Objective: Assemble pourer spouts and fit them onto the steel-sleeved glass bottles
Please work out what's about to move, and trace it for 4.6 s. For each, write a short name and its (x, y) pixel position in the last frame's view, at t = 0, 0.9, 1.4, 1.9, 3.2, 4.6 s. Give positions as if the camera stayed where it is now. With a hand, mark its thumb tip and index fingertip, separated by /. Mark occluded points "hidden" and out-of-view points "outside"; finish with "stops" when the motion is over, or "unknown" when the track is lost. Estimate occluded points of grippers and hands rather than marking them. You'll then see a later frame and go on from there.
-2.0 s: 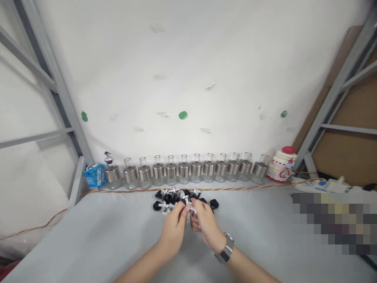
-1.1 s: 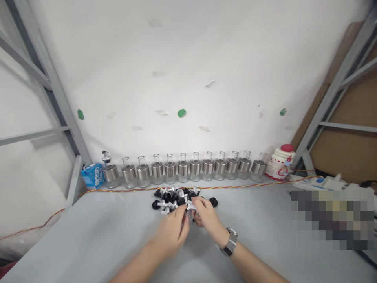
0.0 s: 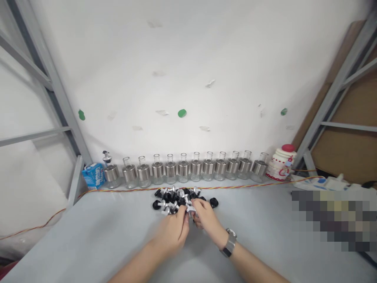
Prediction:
silver and black pourer spout: (189, 207) (189, 207) (187, 209) (181, 206) stops
left hand: (188, 216)/(189, 219) (187, 213)/(189, 222) (183, 207)/(189, 207) (180, 200)/(185, 202) (176, 200)/(180, 198) (176, 203)/(173, 190)
right hand: (190, 200)/(192, 208) (191, 201)/(192, 208) (187, 209)/(188, 211) (184, 209)/(179, 196) (184, 210)/(185, 216) (182, 201)/(186, 218)

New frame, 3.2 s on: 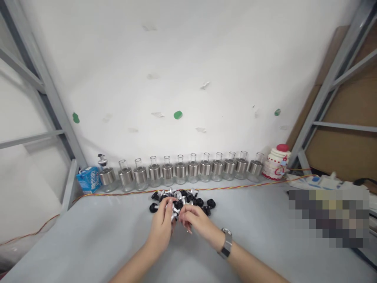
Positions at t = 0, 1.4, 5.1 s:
steel-sleeved glass bottle: (108, 178) (108, 178) (98, 163)
silver and black pourer spout: (103, 160) (103, 160) (63, 150)
left hand: (172, 202)/(177, 200) (172, 206)/(169, 193) (92, 156)/(83, 153)
right hand: (181, 213)/(181, 219) (179, 204)/(183, 220) unknown

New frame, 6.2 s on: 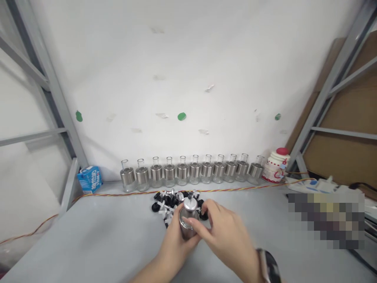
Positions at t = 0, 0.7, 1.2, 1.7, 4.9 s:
steel-sleeved glass bottle: (188, 224) (196, 240) (195, 232) (186, 225) (114, 177)
silver and black pourer spout: (190, 204) (209, 203) (200, 197) (194, 194) (205, 193)
left hand: (199, 233)/(187, 205) (201, 270)/(202, 236) (199, 245)/(193, 228) (190, 238)/(187, 222) (113, 184)/(109, 175)
right hand: (192, 218)/(200, 218) (197, 206)/(207, 218) (192, 197)/(202, 210) (189, 197)/(185, 202) (199, 191)/(198, 194)

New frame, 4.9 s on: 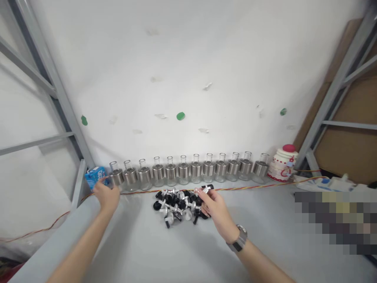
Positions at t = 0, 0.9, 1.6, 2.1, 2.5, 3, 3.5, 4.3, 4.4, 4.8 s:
silver and black pourer spout: (204, 192) (187, 205) (183, 210) (182, 207) (181, 206) (184, 206) (196, 193) hidden hidden hidden
left hand: (117, 183)/(113, 175) (185, 216)/(184, 216) (178, 207)/(180, 216) (180, 198)/(178, 210) (177, 203)/(178, 212) (179, 205)/(181, 214) unknown
right hand: (198, 190)/(197, 193) (189, 199)/(189, 210) (188, 202)/(189, 218) (186, 211)/(186, 217) (186, 203)/(186, 211) (187, 202)/(190, 212) (197, 197)/(197, 199) (194, 195)/(191, 212) (195, 194)/(192, 213) (191, 199)/(193, 212)

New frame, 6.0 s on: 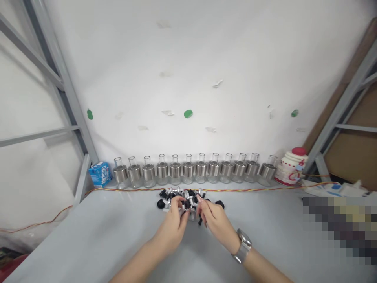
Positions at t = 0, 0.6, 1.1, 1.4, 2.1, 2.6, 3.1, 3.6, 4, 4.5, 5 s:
silver and black pourer spout: (188, 204) (190, 210) (187, 204) (188, 205) (180, 203) (180, 203) (178, 202) (187, 206) (189, 210) (188, 207) (179, 210)
left hand: (187, 211)/(185, 202) (188, 222)/(191, 202) (183, 213)/(181, 195) (187, 217)/(187, 199) (180, 212)/(178, 195) (180, 211)/(177, 195) (180, 209)/(176, 192) (183, 214)/(189, 208) (185, 218)/(190, 201) (188, 211)/(191, 202) (177, 194)/(182, 216)
right hand: (201, 199)/(198, 215) (191, 214)/(192, 221) (194, 203)/(195, 217) (190, 209)/(192, 220) (183, 187)/(183, 186) (176, 183)/(177, 183) (180, 181)/(181, 182) (195, 203)/(195, 208) (192, 210)/(192, 214) (194, 204)/(196, 217) (192, 212)/(190, 213)

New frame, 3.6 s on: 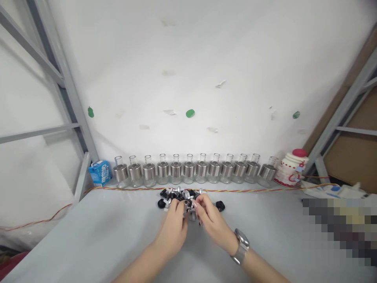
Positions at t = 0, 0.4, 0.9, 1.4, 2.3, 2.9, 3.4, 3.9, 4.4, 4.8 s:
silver and black pourer spout: (188, 206) (190, 210) (189, 207) (180, 210) (186, 212) (187, 210) (185, 212) hidden hidden hidden
silver and black pourer spout: hidden hidden hidden hidden hidden hidden hidden (167, 191) (186, 205) (190, 208)
left hand: (184, 214)/(190, 208) (185, 218)/(190, 201) (189, 212)/(192, 202) (179, 194)/(183, 215) (185, 201)/(185, 218) (190, 209)/(190, 210) (191, 210)/(186, 218) (166, 185)/(167, 200) (190, 203)/(186, 209) (192, 214)/(192, 199)
right hand: (197, 203)/(196, 208) (193, 210)/(193, 214) (195, 204)/(197, 217) (194, 213)/(192, 213) (194, 213)/(191, 222) (192, 212)/(195, 220) (193, 207)/(194, 218) (204, 194)/(204, 203) (201, 196)/(197, 212) (197, 201)/(193, 214)

